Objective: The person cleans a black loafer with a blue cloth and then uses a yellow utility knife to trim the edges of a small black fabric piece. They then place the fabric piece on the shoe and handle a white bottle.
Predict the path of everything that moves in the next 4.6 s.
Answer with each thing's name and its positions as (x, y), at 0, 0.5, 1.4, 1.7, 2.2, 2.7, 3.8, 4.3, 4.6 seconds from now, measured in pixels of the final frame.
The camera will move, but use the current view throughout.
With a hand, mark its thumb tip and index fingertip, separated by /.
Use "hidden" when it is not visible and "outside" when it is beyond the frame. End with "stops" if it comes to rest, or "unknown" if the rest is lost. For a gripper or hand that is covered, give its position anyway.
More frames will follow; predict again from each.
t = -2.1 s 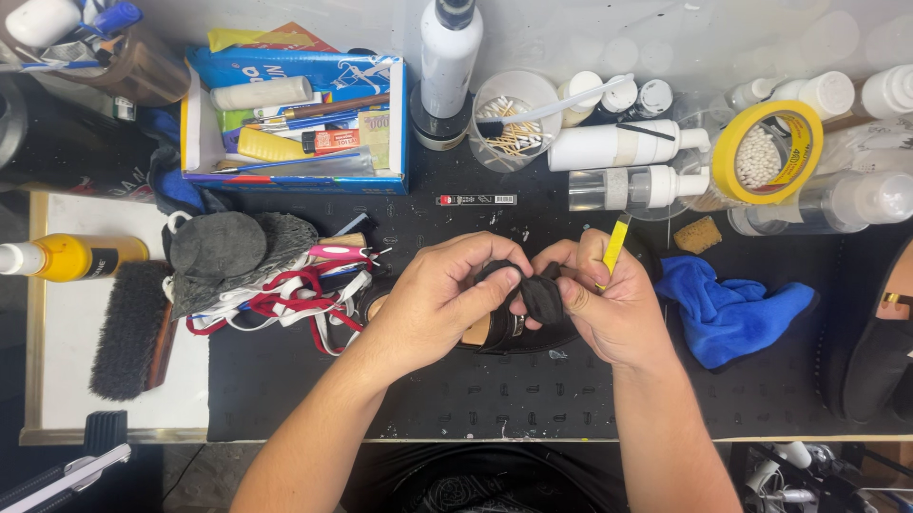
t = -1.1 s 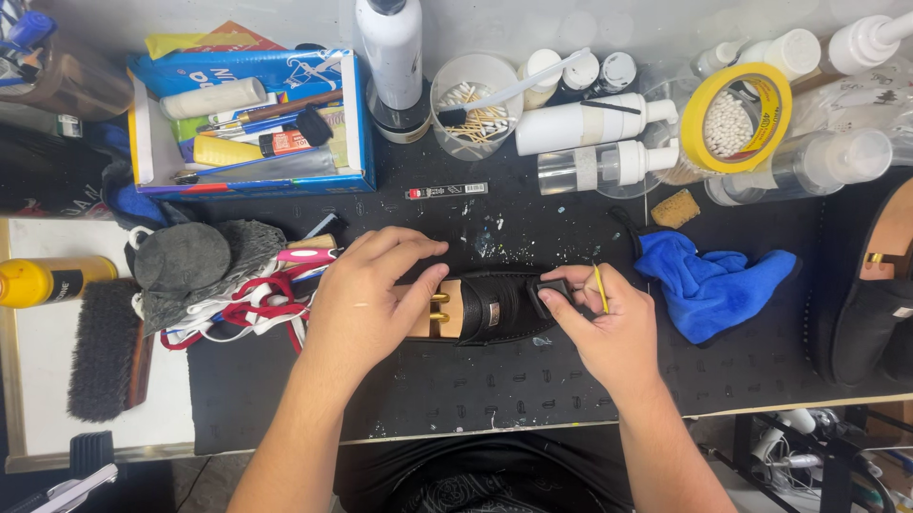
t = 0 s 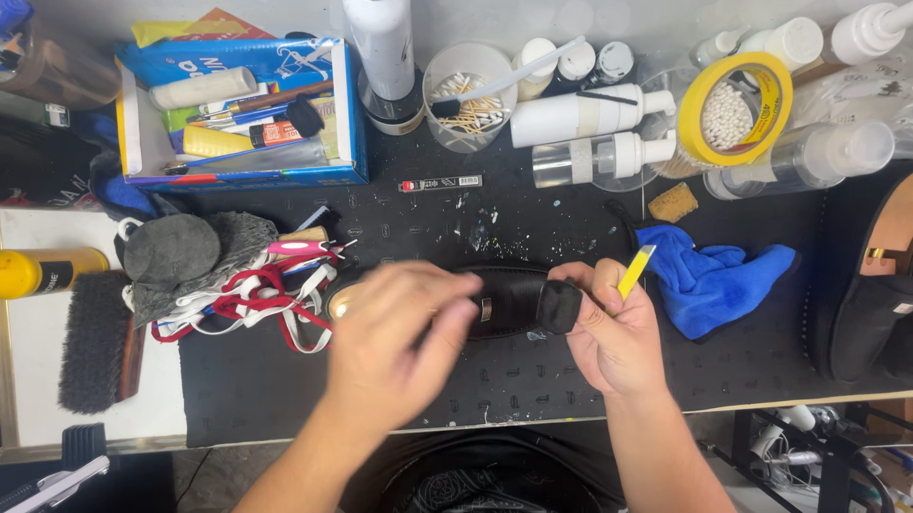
yellow utility knife: (633, 272) (583, 295) (537, 281) stops
small black fabric pad: (559, 305) (514, 303) (482, 276) (481, 276) (477, 270) (481, 266) (482, 266) (482, 266) (488, 269)
left hand: (473, 314)/(469, 283) (522, 341)/(528, 263) (489, 299)/(502, 255) (486, 298)/(499, 258) (485, 291)/(496, 252) (487, 286)/(497, 245) (490, 289)/(495, 243) (492, 292)/(493, 241) (497, 298)/(497, 239)
right hand: (580, 301)/(608, 308) (588, 299)/(581, 324) (549, 295)/(537, 274) (543, 295)/(531, 276) (549, 293)/(535, 277) (538, 299)/(527, 280) (539, 296)/(531, 277) (537, 301)/(527, 285) (545, 297)/(534, 281)

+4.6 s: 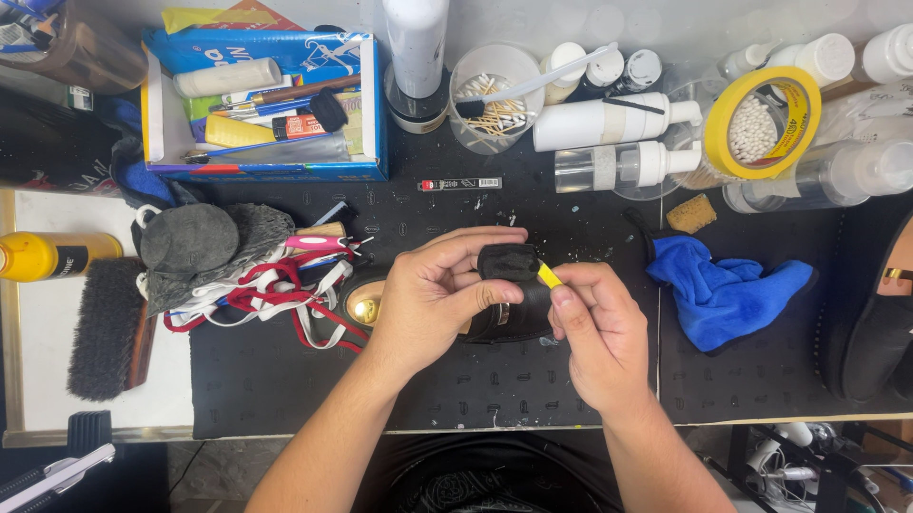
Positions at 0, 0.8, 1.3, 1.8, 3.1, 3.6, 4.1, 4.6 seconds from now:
yellow utility knife: (549, 278) (551, 278) (545, 283) (539, 277) (650, 292) (642, 303) (648, 281) (649, 284)
small black fabric pad: (508, 264) (512, 268) (510, 271) (511, 272) (543, 292) (554, 292) (548, 290) (549, 280)
left hand: (516, 293)/(519, 234) (520, 301)/(518, 243) (519, 302)/(515, 245) (521, 299)/(513, 246) (524, 285)/(518, 272) (527, 307)/(527, 285) (524, 295)/(520, 284) (333, 170)/(299, 133)
right hand: (562, 295)/(552, 278) (565, 293)/(551, 281) (560, 295)/(547, 285) (554, 295)/(543, 290) (557, 302)/(614, 300) (548, 298)/(610, 308) (555, 302)/(614, 294) (556, 289)/(618, 287)

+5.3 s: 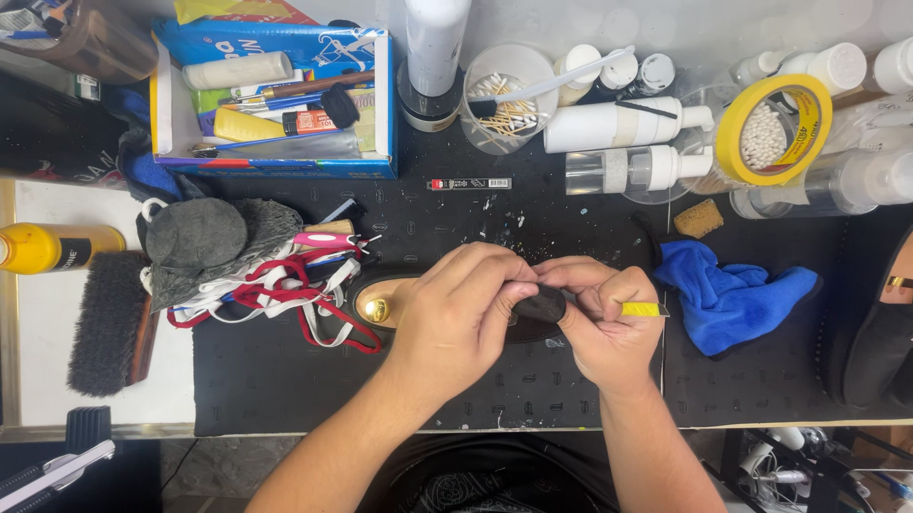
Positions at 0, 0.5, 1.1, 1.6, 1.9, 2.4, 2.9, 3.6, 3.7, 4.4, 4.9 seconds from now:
yellow utility knife: (641, 309) (653, 292) (616, 312) (630, 291) (613, 269) (617, 255) (633, 257) (649, 261) (648, 260) stops
small black fabric pad: (541, 304) (546, 299) (575, 296) (593, 285) (585, 264) (578, 258) (588, 262) (600, 261) stops
bundle of laces, grey pads and brushes: (251, 262) (251, 262) (251, 262) (256, 267) (257, 252) (253, 250) (244, 255) (231, 61) (240, 54) (193, 100) outside
left hand: (531, 287)/(523, 274) (535, 278)/(535, 266) (485, 350)/(485, 259) (307, 338)/(274, 232) (288, 296)/(255, 209) (263, 272)/(249, 197) (235, 242)/(246, 197) (210, 76)/(238, 23) (221, 94)/(247, 39) (240, 98)/(254, 42) (63, 150)/outside
right hand: (553, 301)/(606, 306) (561, 313)/(612, 301) (562, 299)/(601, 324) (582, 278)/(612, 294) (571, 259)/(595, 273) (577, 251)/(594, 261) (596, 253)/(607, 269) (608, 256)/(627, 269) (606, 253)/(625, 269) (601, 250)/(621, 261) (605, 250)/(624, 261)

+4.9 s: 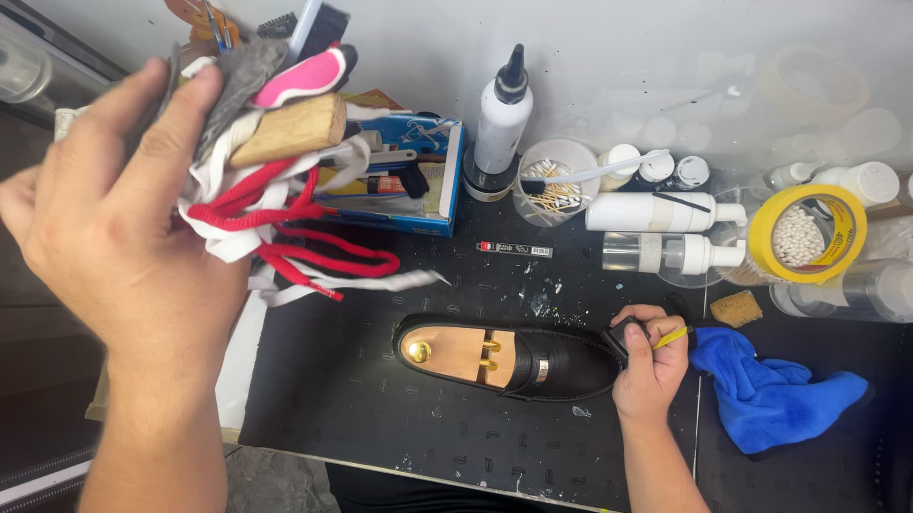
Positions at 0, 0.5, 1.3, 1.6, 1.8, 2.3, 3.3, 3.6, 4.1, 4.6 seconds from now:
yellow utility knife: (671, 338) (591, 306) (485, 238) (492, 242) (492, 243) (485, 257) (540, 250) (682, 305) (686, 341) (674, 336)
small black fabric pad: (625, 336) (563, 312) (466, 224) hidden hidden hidden hidden (631, 317) (655, 357) hidden
bundle of laces, grey pads and brushes: (250, 150) (296, 305) (296, 280) (296, 280) (296, 280) (296, 280) (306, 303) (308, 303) (305, 213) (371, 187)
handful of small brushes and tools: (374, 174) (374, 174) (346, 180) (383, 145) (381, 144) (399, 181) (363, 182) (363, 182) hidden hidden
left hand: (262, 192)/(208, 114) (290, 331)/(315, 272) (422, 221)/(432, 161) (383, 153)/(385, 125) (388, 157)/(392, 127) (378, 205)/(412, 152) (346, 378)/(345, 266) (311, 315)/(323, 261) (285, 219)/(295, 173) (362, 207)/(402, 138)
right hand: (630, 330)/(648, 342) (542, 309)/(557, 301) (448, 236)/(478, 235) (454, 237)/(485, 237) (453, 238)/(486, 238) (456, 239)/(471, 240) (485, 252)/(521, 254) (624, 292)/(655, 311) (677, 349)/(671, 354) (675, 350)/(671, 341)

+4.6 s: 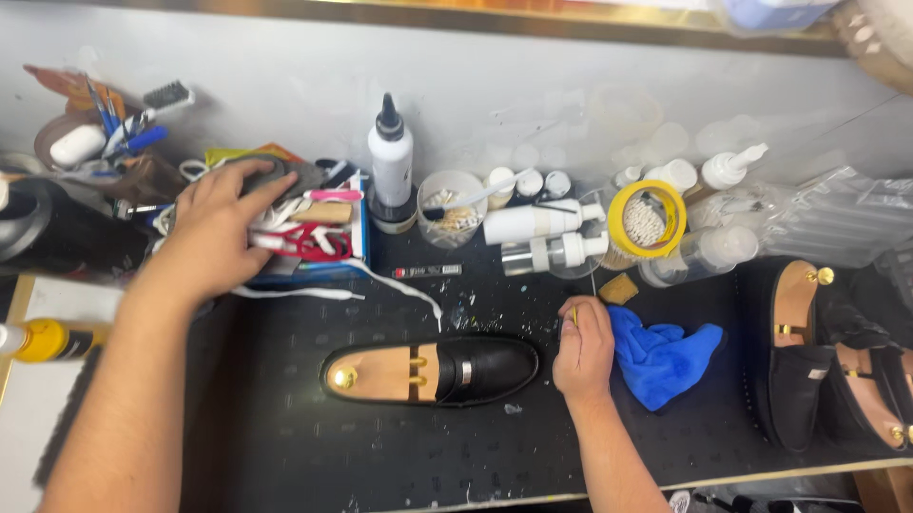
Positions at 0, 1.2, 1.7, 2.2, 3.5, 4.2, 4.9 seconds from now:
black loafer with wooden shoe tree: (431, 370) (431, 370) (431, 370) (431, 370) (431, 370) (424, 361) (423, 328)
yellow utility knife: (573, 316) (623, 294) stops
bundle of laces, grey pads and brushes: (271, 221) (265, 202) (256, 209) (267, 202) (255, 202) stops
white bottle with white cap: hidden hidden hidden hidden (524, 290) (536, 290) (582, 306)
left hand: (266, 243)/(296, 174) (232, 281)/(231, 268) (256, 280)/(266, 286) (271, 206)/(261, 203) (372, 400)/(369, 388) (377, 386)/(350, 335) (337, 301)/(347, 302)

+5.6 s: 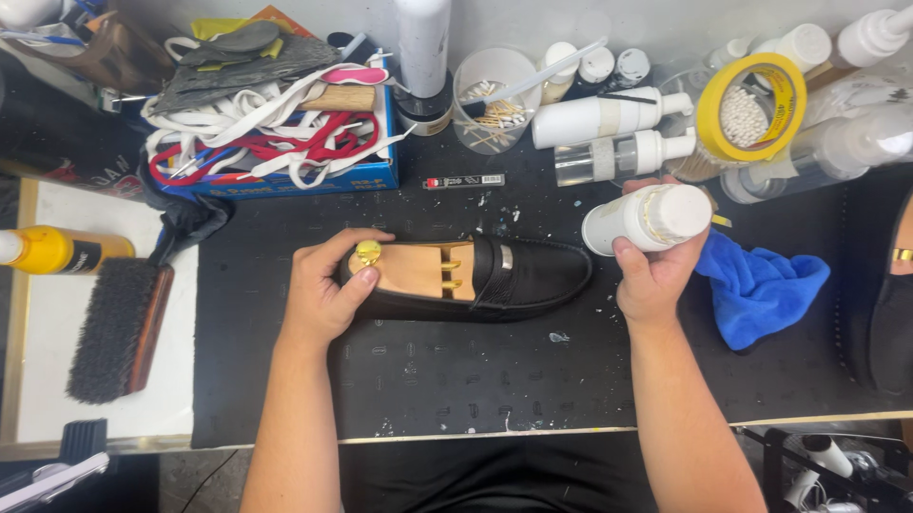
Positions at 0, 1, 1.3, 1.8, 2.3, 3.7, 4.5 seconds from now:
black loafer with wooden shoe tree: (468, 275) (456, 288) (443, 274) (456, 284) stops
white bottle with white cap: (645, 221) (834, 219) (832, 216) (744, 183) (396, 132) (422, 130) (422, 130)
white bottle with black nozzle: (422, 43) (422, 43) (422, 43) (422, 43) (422, 43) (613, 235) (632, 231)
left hand: (380, 271)/(386, 239) (380, 261)/(372, 242) (364, 254)/(358, 235) (385, 283)/(379, 249) (276, 237)/(345, 231) (406, 175)/(371, 93) (347, 95)/(307, 27)
right hand: (619, 244)/(674, 191) (798, 243)/outside (801, 241)/outside (686, 204)/(784, 163) (397, 170)/(421, 94) (604, 250)/(659, 206) (615, 253)/(656, 205)

